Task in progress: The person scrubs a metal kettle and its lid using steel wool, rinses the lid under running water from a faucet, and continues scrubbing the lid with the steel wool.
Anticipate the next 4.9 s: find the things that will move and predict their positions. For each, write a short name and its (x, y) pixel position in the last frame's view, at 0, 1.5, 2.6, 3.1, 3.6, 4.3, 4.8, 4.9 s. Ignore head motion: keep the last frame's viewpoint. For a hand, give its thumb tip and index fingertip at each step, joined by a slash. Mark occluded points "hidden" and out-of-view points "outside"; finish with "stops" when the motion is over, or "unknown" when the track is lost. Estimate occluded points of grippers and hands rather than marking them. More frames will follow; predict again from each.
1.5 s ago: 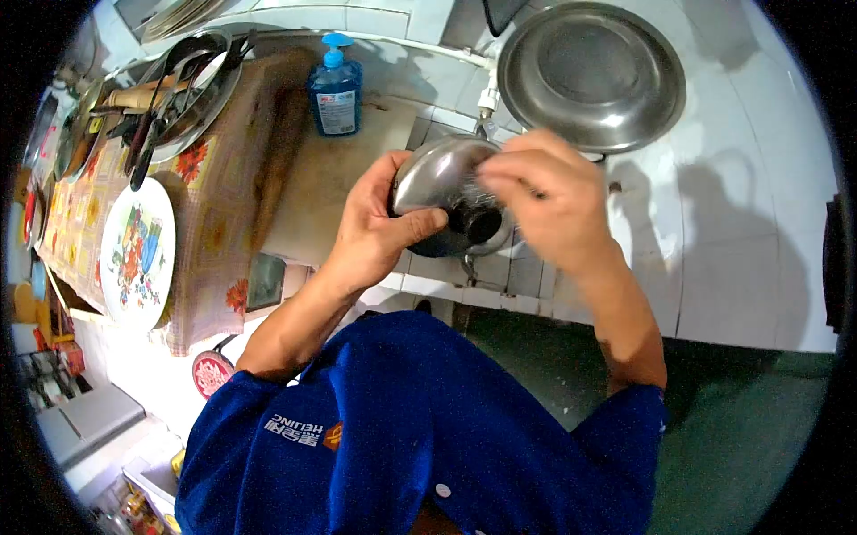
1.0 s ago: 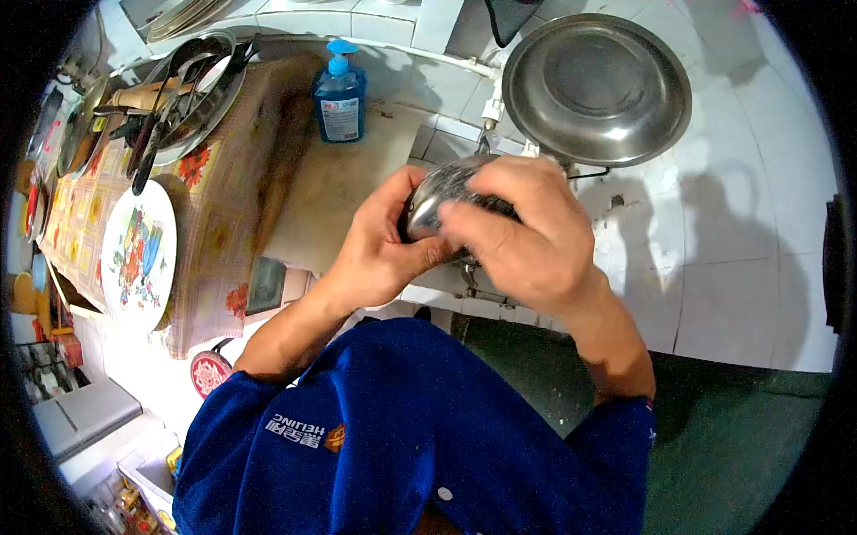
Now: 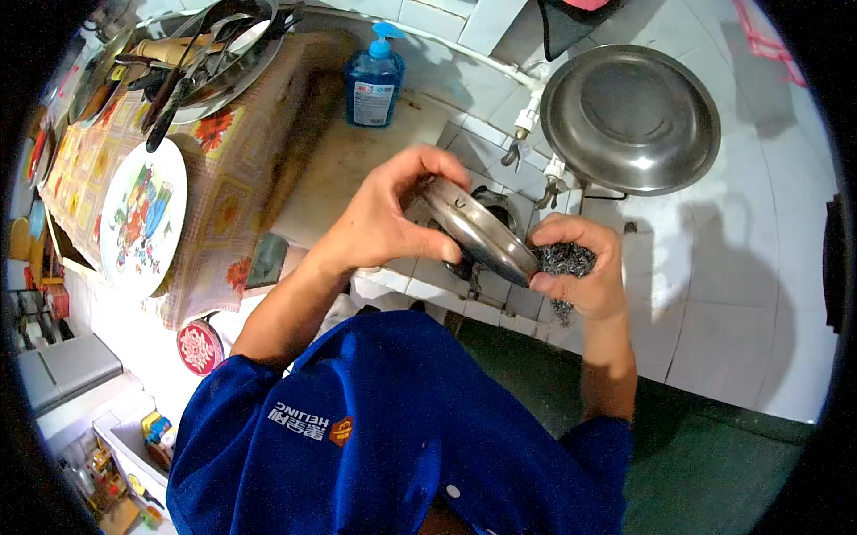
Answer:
steel kettle lid with black knob: (479, 231) (458, 211) (471, 218) (470, 210) stops
steel wool scrubber: (565, 265) (517, 241) (518, 271) (517, 262) (516, 249) stops
left hand: (463, 266)/(465, 188) (436, 191)/(458, 168) (460, 286)/(461, 145) (456, 271)/(467, 140) (464, 253)/(470, 159) (461, 196)/(467, 169) (461, 205)/(464, 165) (453, 194)/(461, 172)
right hand: (530, 289)/(533, 244) (523, 277)/(532, 194) (482, 289)/(502, 239) (478, 275)/(502, 232) (485, 260)/(506, 222) stops

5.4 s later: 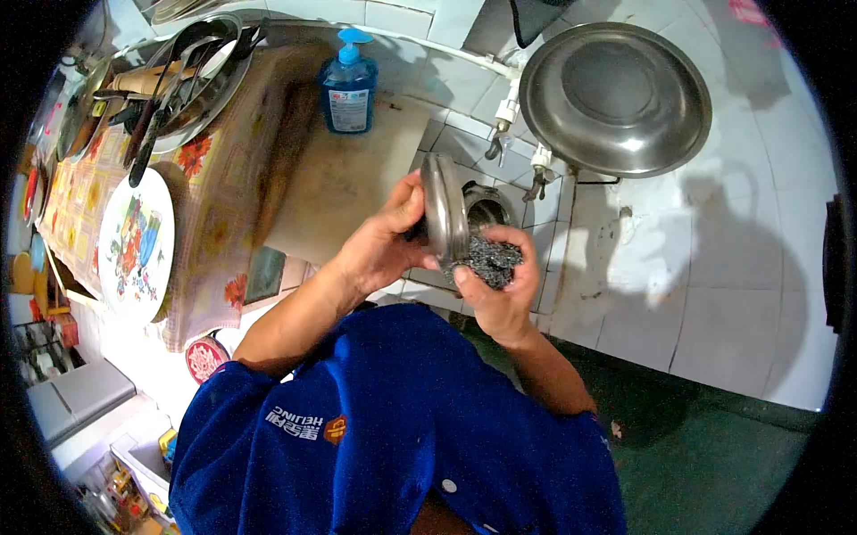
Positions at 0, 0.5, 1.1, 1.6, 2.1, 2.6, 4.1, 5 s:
steel kettle lid with black knob: (443, 211) (445, 220) (432, 217) (429, 210) (428, 229) (403, 237) (420, 209) (423, 215)
steel wool scrubber: (491, 261) (494, 245) (481, 254) (477, 243) (475, 238) (456, 257) (482, 207) (473, 189)
left hand: (417, 190)/(432, 171) (432, 216)/(431, 174) (410, 201)/(425, 182) (404, 191)/(430, 189) (401, 190)/(434, 172) (378, 166)/(410, 194) (380, 158)/(420, 163) (393, 146)/(422, 170)
right hand: (456, 273)/(481, 233) (462, 258)/(483, 222) (449, 269)/(469, 232) (449, 253)/(472, 218) (443, 255)/(464, 214) (417, 274)/(443, 233) (463, 208)/(484, 184) (457, 185)/(465, 167)

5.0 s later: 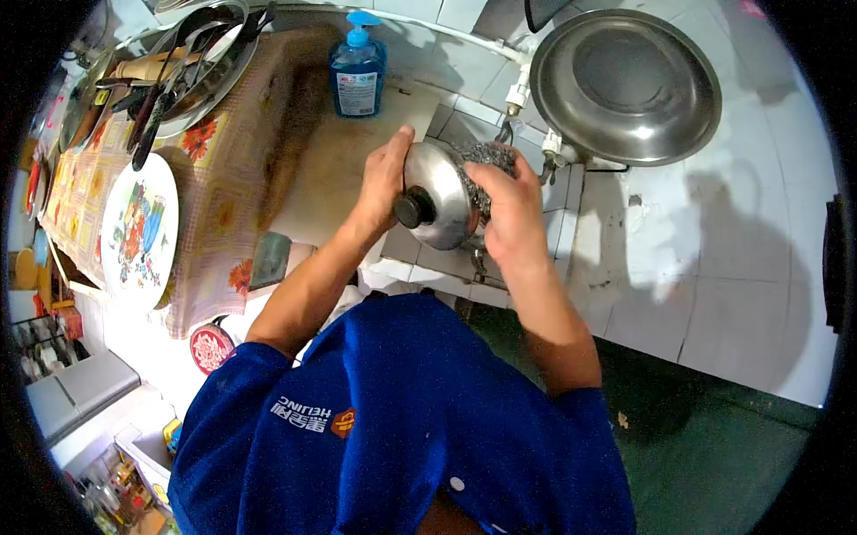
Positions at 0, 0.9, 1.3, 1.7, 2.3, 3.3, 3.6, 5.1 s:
steel kettle lid with black knob: (435, 195) (431, 190) (413, 182) (413, 214) (428, 235) (418, 199) (412, 190) (422, 215)
steel wool scrubber: (487, 169) (487, 171) (463, 205) (467, 196) (462, 182) (475, 182) (462, 204) (471, 181)
left hand: (405, 125)/(434, 150) (400, 142)/(444, 147) (390, 155)/(430, 158) (381, 140)/(406, 169) (431, 179)/(413, 196) (396, 151)/(405, 157) (389, 164)/(422, 165) (397, 149)/(429, 164)
right hand: (472, 164)/(478, 147) (473, 164)/(484, 147) (436, 210)/(464, 182) (442, 204)/(459, 177) (443, 191)/(451, 171) (456, 178)/(473, 156) (434, 214)/(462, 190) (447, 189)/(466, 168)

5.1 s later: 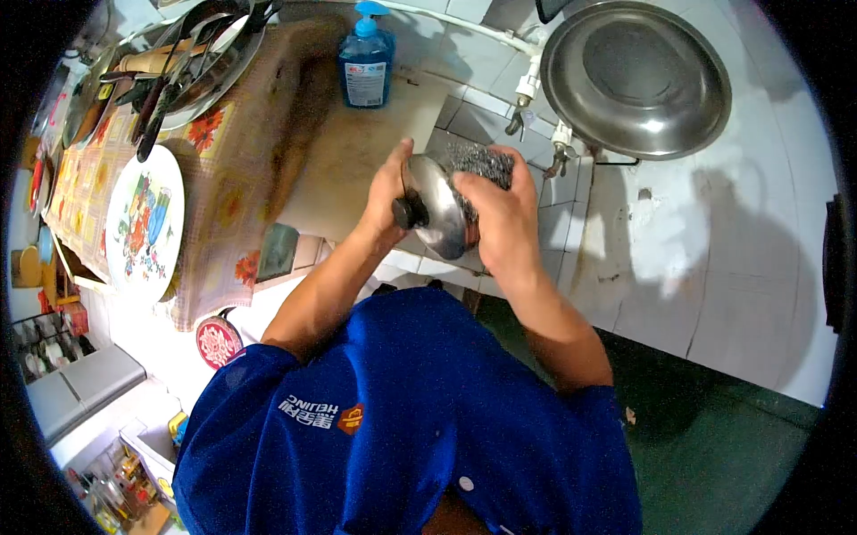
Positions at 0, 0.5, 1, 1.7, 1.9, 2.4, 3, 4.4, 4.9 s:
steel kettle lid with black knob: (433, 205) (408, 195) (398, 200) (390, 163) (391, 175) (396, 189) (479, 180) hidden hidden
steel wool scrubber: (483, 170) (468, 234) (501, 197) (441, 208) (442, 188) (493, 237) (556, 206) (505, 200) (413, 105)
left hand: (407, 138)/(440, 153) (415, 147)/(415, 161) (409, 124)/(406, 171) (393, 131)/(390, 142) (374, 124)/(393, 138) (366, 154)/(386, 168) (490, 188)/(486, 183) (515, 206)/(519, 199) (503, 202)/(510, 188)
right hand: (459, 178)/(478, 157) (423, 253)/(458, 202) (493, 216)/(515, 167) (364, 224)/(418, 162) (358, 187)/(399, 145) (490, 217)/(501, 218) (555, 185)/(557, 189) (508, 175)/(515, 174) (485, 156)/(490, 148)

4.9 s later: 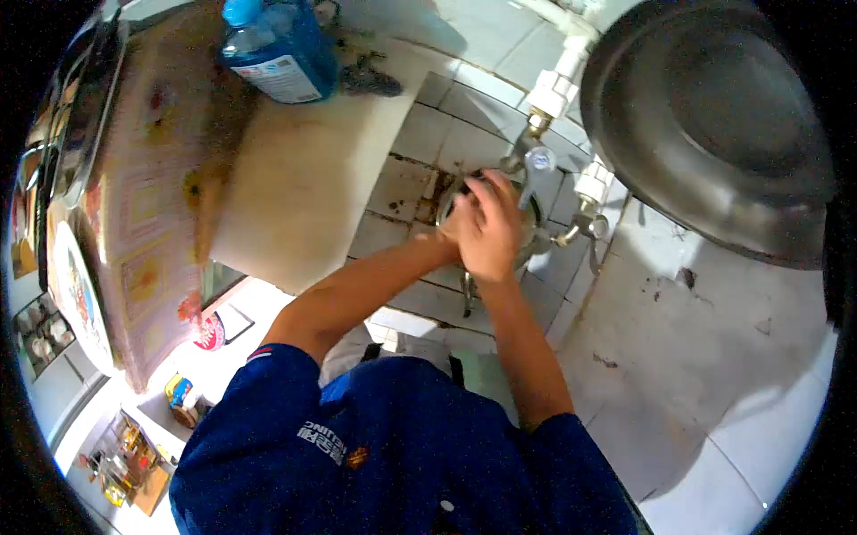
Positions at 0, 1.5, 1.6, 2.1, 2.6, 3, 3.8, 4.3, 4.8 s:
steel kettle lid with black knob: hidden (511, 236) (506, 232) (516, 223) (520, 225) (523, 243) (524, 219) (511, 221) (518, 222)
left hand: (493, 240)/(506, 221) (532, 185)/(528, 196) (522, 188)/(524, 197) (503, 191)/(512, 195) (535, 253)/(532, 225) (529, 224)/(535, 201) (502, 219)/(513, 186) (495, 211)/(497, 201) (493, 218)/(488, 197)
right hand: (463, 198)/(474, 183) (536, 230)/(536, 218) (532, 207)/(532, 206) (534, 207)/(532, 200) (541, 226)/(534, 211) (542, 240)/(529, 230) (530, 233)/(543, 219) (528, 243)/(539, 228) (529, 238)/(538, 230)

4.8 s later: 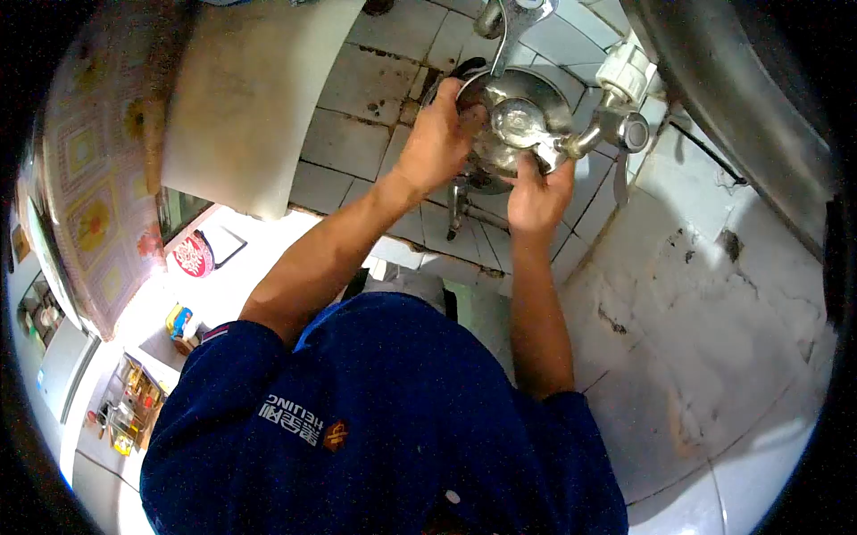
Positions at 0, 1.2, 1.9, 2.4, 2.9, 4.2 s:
steel kettle lid with black knob: (516, 123) (512, 133) (528, 145) (501, 153) (528, 136) (521, 100)
left hand: (480, 114)/(474, 87) (493, 120)/(498, 87) (503, 109)/(507, 85) (542, 129)/(540, 114) (487, 123)/(494, 105) (528, 110)/(539, 127)
right hand: (530, 146)/(544, 138) (558, 143)/(559, 127) (562, 147)/(574, 137) (543, 136)/(539, 126) (571, 150)/(585, 136) (482, 149)/(502, 112)

